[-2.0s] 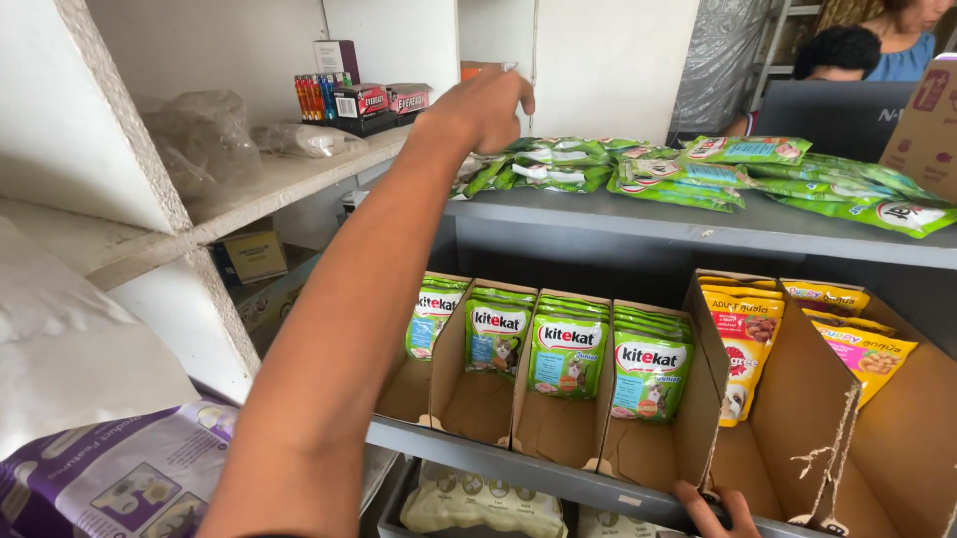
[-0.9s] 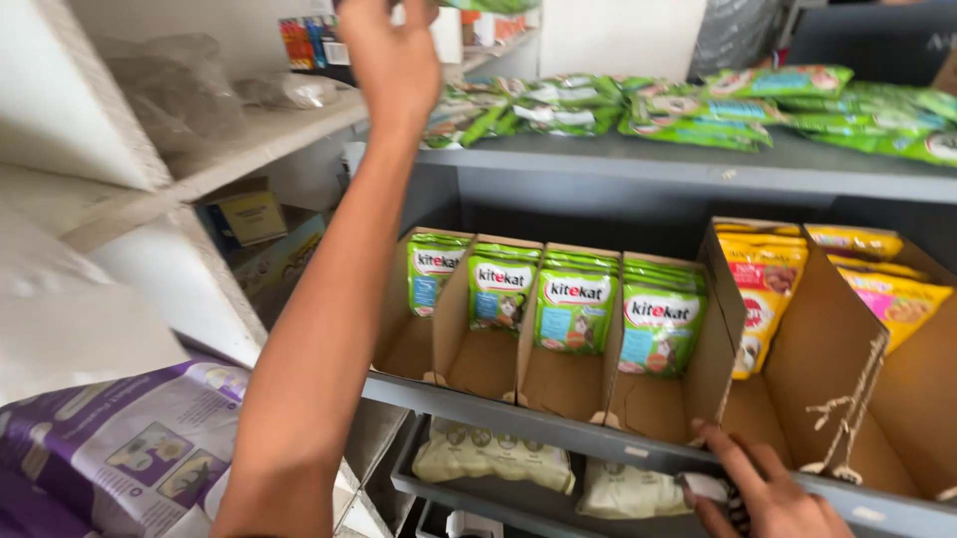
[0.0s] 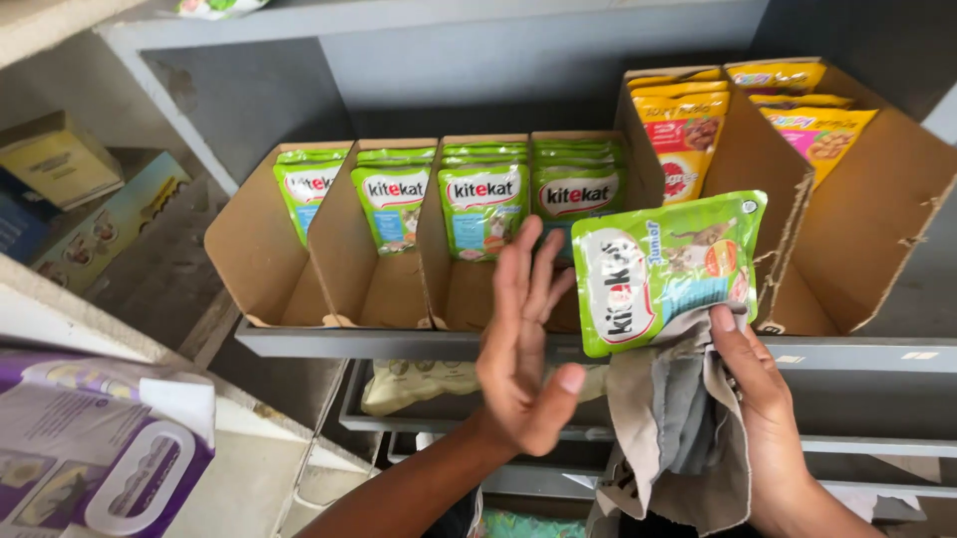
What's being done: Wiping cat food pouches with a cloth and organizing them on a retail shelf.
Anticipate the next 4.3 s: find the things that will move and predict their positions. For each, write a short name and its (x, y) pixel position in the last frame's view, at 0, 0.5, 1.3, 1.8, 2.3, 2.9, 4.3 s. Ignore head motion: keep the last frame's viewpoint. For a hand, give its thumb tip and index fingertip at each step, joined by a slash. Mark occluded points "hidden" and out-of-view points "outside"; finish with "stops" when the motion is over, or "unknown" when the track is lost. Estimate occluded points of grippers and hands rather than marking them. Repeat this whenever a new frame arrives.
green Kitekat Junior pouch: (665, 271) (570, 309) (573, 308) (592, 319) (581, 321) (590, 314) (595, 316)
zebra-striped cloth: (676, 421) (613, 462) (596, 347) (610, 353) (609, 337) (588, 362) (580, 376)
left hand: (587, 375)/(511, 252) (517, 387)/(500, 238) (506, 263)/(611, 236) (534, 282)/(621, 261) (525, 310)/(569, 287) (532, 297)/(633, 263) (548, 310)/(610, 310)
right hand: (724, 323)/(675, 307) (617, 383)/(587, 401) (525, 464)/(514, 359) (542, 414)/(536, 348) (547, 400)/(543, 325) (545, 436)/(527, 364) (545, 444)/(532, 363)

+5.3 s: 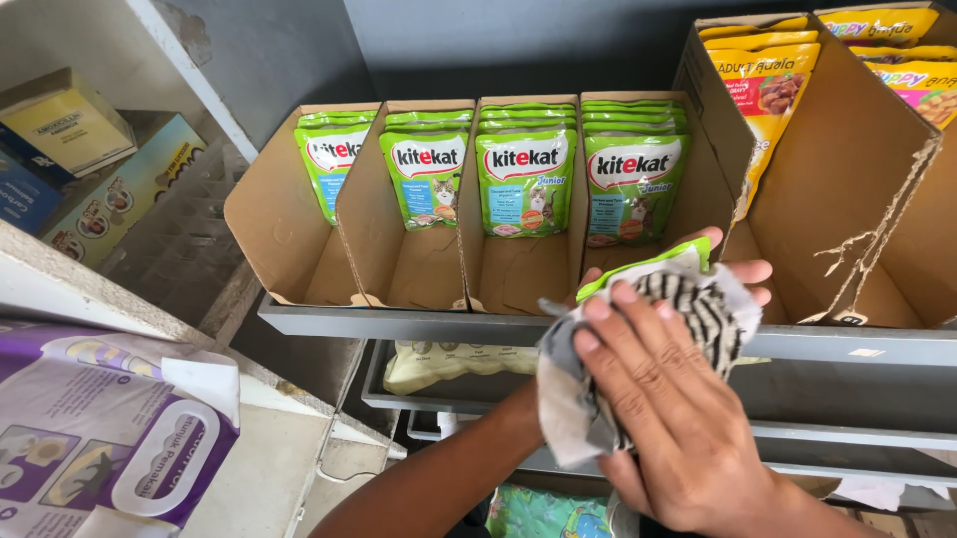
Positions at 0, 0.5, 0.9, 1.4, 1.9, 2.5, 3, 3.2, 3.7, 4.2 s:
green Kitekat Junior pouch: (650, 291) (642, 306) (633, 320) (638, 299) (622, 310) (616, 303) (632, 300) (629, 300) (649, 298) (602, 310)
zebra-striped cloth: (646, 353) (664, 325) (701, 312) (676, 336) (655, 335) (625, 355) (629, 343) (641, 340) (632, 345) (613, 363)
left hand: (591, 282)/(654, 301) (572, 283)/(648, 273) (570, 274)/(647, 262) (579, 270)/(679, 249) (558, 251)/(672, 225) (568, 252)/(667, 220) (570, 273)/(654, 263) (581, 279)/(643, 287) (591, 259)/(693, 240) (527, 245)/(653, 217)
right hand: (593, 432)/(588, 332) (613, 394)/(628, 291) (628, 378)/(651, 276) (618, 400)/(629, 305) (616, 393)/(618, 302) (595, 420)/(588, 326) (586, 416)/(576, 320) (590, 416)/(584, 320) (581, 425)/(579, 330) (578, 435)/(553, 351)

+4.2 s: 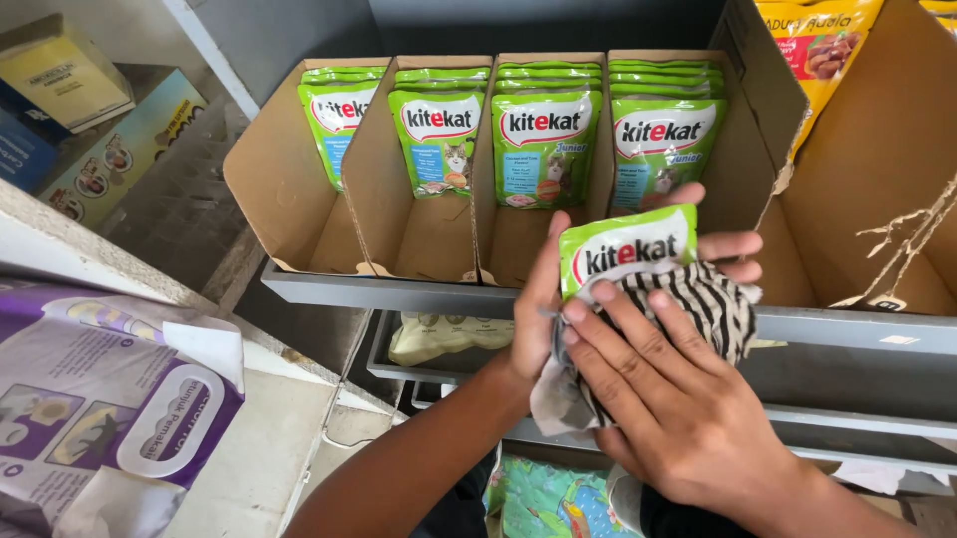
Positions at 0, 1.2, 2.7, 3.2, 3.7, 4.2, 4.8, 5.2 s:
green Kitekat Junior pouch: (632, 284) (629, 278) (626, 275) (603, 287) (610, 278) (625, 297) (594, 277) (533, 244)
zebra-striped cloth: (643, 341) (663, 332) (658, 323) (681, 317) (658, 342) (678, 320) (677, 330) (707, 372)
left hand: (556, 210)/(692, 184) (550, 241)/(680, 204) (528, 216)/(667, 166) (560, 261)/(665, 169) (536, 242)/(655, 182) (554, 249)/(650, 222) (524, 231)/(649, 156) (428, 215)/(533, 123)
right hand: (600, 413)/(579, 325) (620, 396)/(609, 308) (612, 400)/(585, 317) (632, 377)/(638, 284) (612, 402)/(622, 308) (621, 386)/(633, 286) (641, 381)/(643, 285) (728, 353)/(696, 361)

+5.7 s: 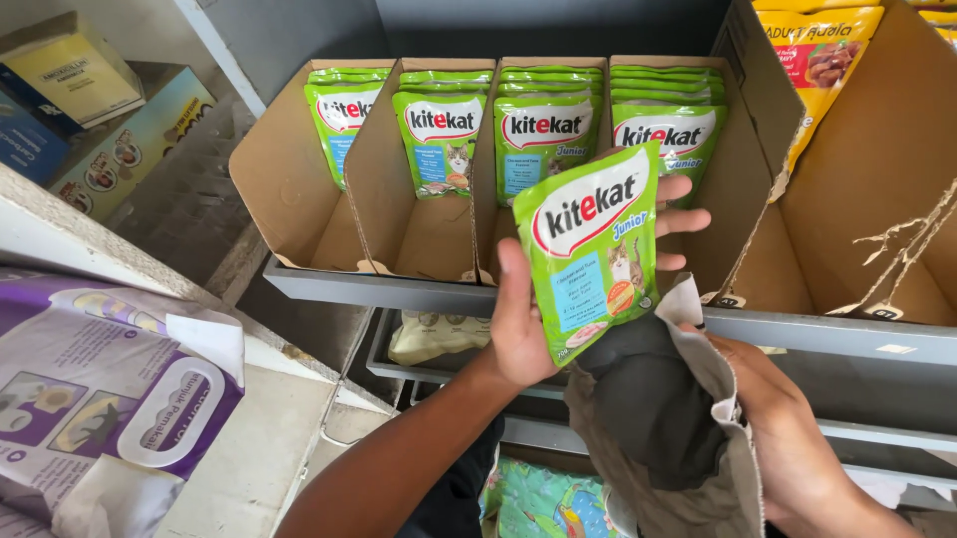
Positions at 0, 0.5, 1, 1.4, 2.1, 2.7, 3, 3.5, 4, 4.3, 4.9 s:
green Kitekat Junior pouch: (589, 251) (591, 264) (651, 264) (641, 269) (636, 273) (601, 271) (595, 272) (619, 285) (624, 290) (623, 289) (612, 286)
zebra-striped cloth: (665, 418) (779, 310) (671, 308) (668, 313) (659, 338) (660, 351) (665, 334) (666, 350) (687, 324) (671, 342) (669, 341)
left hand: (502, 239)/(629, 159) (497, 210)/(617, 139) (570, 233)/(652, 212) (554, 240)/(640, 221) (577, 259)/(671, 194) (551, 240)/(658, 152) (558, 279)/(656, 157) (562, 249)/(664, 190) (563, 260)/(652, 220) (568, 255)/(669, 187) (557, 249)/(665, 181)
right hand: (722, 353)/(671, 345) (782, 341)/(796, 350) (630, 396)/(609, 306) (621, 395)/(608, 301) (617, 408)/(607, 316) (625, 421)/(616, 329) (638, 397)/(642, 298) (626, 413)/(625, 312) (648, 391)/(655, 285) (625, 413)/(626, 310) (640, 412)/(636, 305)

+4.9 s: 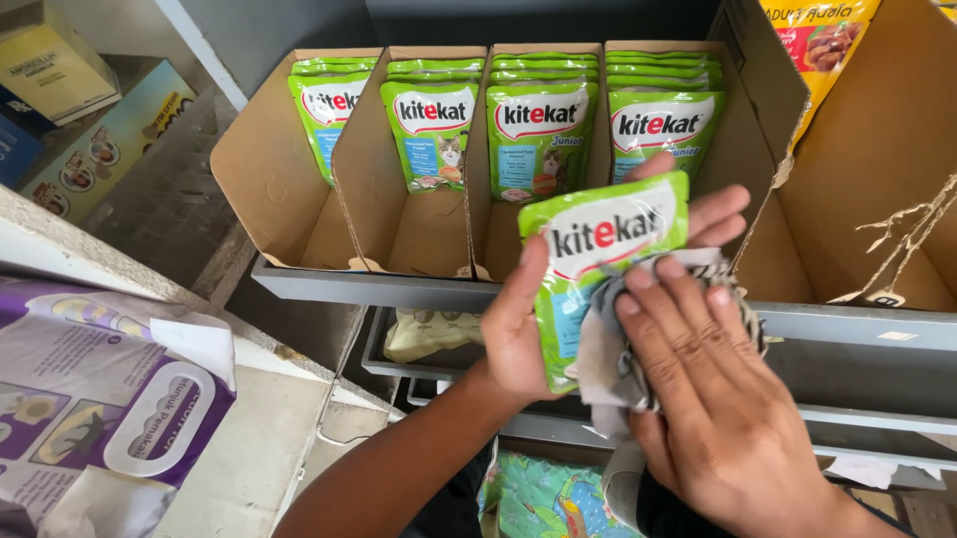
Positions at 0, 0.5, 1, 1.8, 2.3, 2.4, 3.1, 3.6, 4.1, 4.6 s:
green Kitekat Junior pouch: (607, 276) (596, 263) (608, 261) (616, 259) (564, 238) (563, 235) (556, 240) (558, 247) (559, 243) (543, 239)
zebra-striped cloth: (665, 332) (680, 332) (642, 343) (632, 347) (634, 347) (639, 344) (731, 315) (638, 354) (621, 378) (652, 349)
left hand: (550, 239)/(660, 167) (547, 228)/(650, 147) (556, 222)/(651, 154) (522, 210)/(661, 153) (500, 208)/(585, 124) (491, 210)/(586, 120) (466, 202)/(564, 111) (468, 219)/(559, 122) (469, 216)/(560, 125) (454, 210)/(548, 119)
right hand: (636, 404)/(632, 296) (633, 389)/(639, 296) (606, 417)/(586, 324) (608, 429)/(578, 331) (601, 418)/(586, 325) (601, 413)/(590, 323) (749, 342)/(766, 262) (610, 423)/(617, 330) (617, 427)/(616, 342) (666, 391)/(674, 304)

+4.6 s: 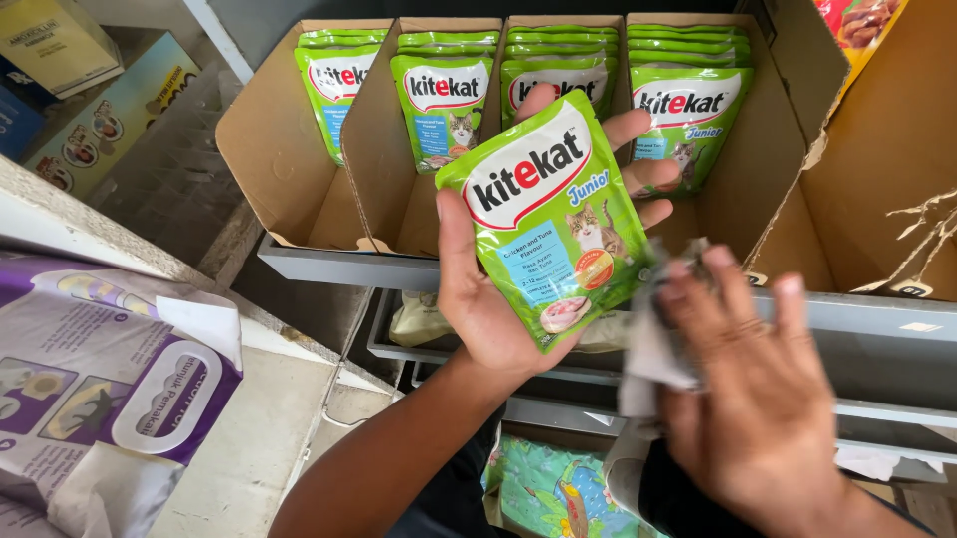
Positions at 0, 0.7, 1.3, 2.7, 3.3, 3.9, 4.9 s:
green Kitekat Junior pouch: (547, 220) (552, 226) (617, 257) hidden (631, 301) (678, 253) (649, 277)
zebra-striped cloth: (661, 336) (668, 321) (682, 296) (719, 299) (735, 280) (679, 310) (708, 300)
left hand: (452, 188)/(554, 89) (456, 187)/(560, 95) (536, 211)/(646, 157) (630, 287)/(689, 243) (586, 264)/(658, 231) (656, 247)/(712, 191) (603, 244)/(716, 164)
right hand: (674, 379)/(686, 289) (639, 385)/(635, 302) (642, 373)/(635, 292) (647, 377)/(658, 273) (643, 357)/(658, 252) (621, 379)/(619, 280) (646, 353)/(670, 251)

